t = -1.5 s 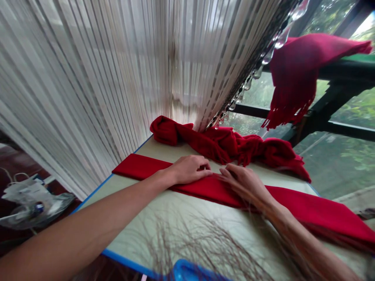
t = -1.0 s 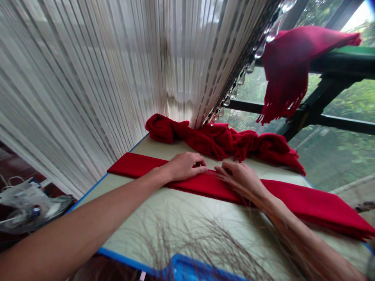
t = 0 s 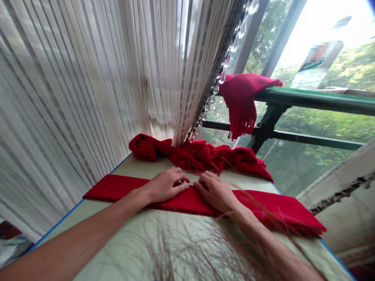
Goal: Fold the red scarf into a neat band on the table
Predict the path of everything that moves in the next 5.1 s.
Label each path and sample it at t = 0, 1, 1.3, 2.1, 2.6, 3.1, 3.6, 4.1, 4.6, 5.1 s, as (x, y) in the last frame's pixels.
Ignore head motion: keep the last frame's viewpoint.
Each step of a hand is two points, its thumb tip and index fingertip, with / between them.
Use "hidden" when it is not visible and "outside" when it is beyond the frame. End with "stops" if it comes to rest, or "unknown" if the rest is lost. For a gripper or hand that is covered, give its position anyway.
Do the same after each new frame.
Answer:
left hand: (189, 187)/(190, 184) (194, 202)/(199, 184) (192, 204)/(198, 182) (192, 200)/(199, 183) (194, 205)/(197, 183) (196, 207)/(197, 183) (194, 210)/(198, 182) (194, 217)/(200, 184) (183, 172)/(184, 176) (97, 145)/(105, 152)
right hand: (196, 182)/(200, 187) (198, 185)/(194, 174) (193, 193)/(193, 175) (195, 208)/(194, 176) (195, 206)/(194, 178) (192, 195)/(193, 176) unknown

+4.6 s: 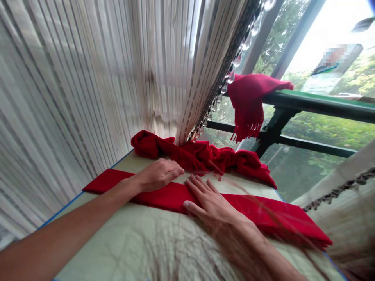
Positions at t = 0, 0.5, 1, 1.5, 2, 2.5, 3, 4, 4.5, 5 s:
red scarf folded into a long band: (179, 197) (179, 197) (179, 197) (175, 198) (170, 198) (176, 197) (176, 197) (181, 196) (208, 175) (259, 202)
left hand: (184, 171)/(185, 175) (99, 138)/(107, 145) unknown
right hand: (185, 205)/(186, 180) (184, 206)/(185, 182) (183, 206)/(184, 182) (184, 206)/(185, 183) (184, 205)/(184, 183) (184, 206)/(185, 183) (184, 202)/(186, 179) (243, 232)/(252, 191) (243, 233)/(251, 191) (278, 226)/(261, 193)

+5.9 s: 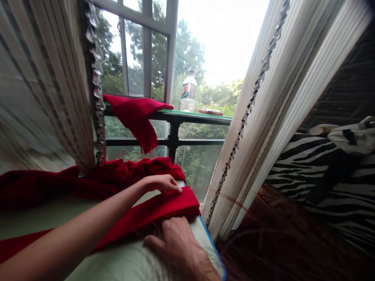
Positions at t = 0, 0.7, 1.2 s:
red scarf folded into a long band: (138, 216) (142, 215) (90, 230)

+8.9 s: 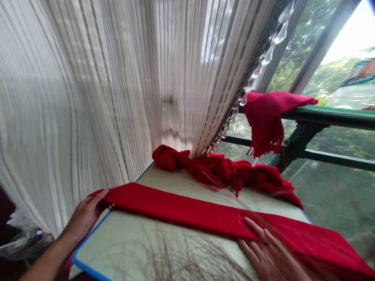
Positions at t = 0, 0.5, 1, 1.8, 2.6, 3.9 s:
red scarf folded into a long band: (214, 219) (212, 217) (207, 214) stops
left hand: (110, 193)/(111, 191) (113, 199)/(110, 202) unknown

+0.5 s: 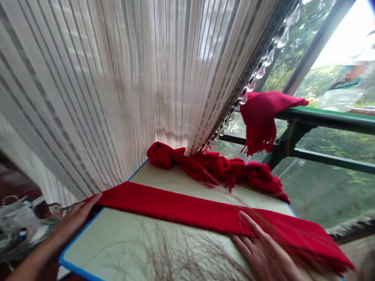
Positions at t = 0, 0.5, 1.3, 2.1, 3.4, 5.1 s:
red scarf folded into a long band: (205, 214) (201, 211) (201, 211) (201, 211) (201, 211) (195, 215)
right hand: (257, 231)/(241, 210) (297, 223)/(281, 205) (272, 220)/(265, 205) unknown

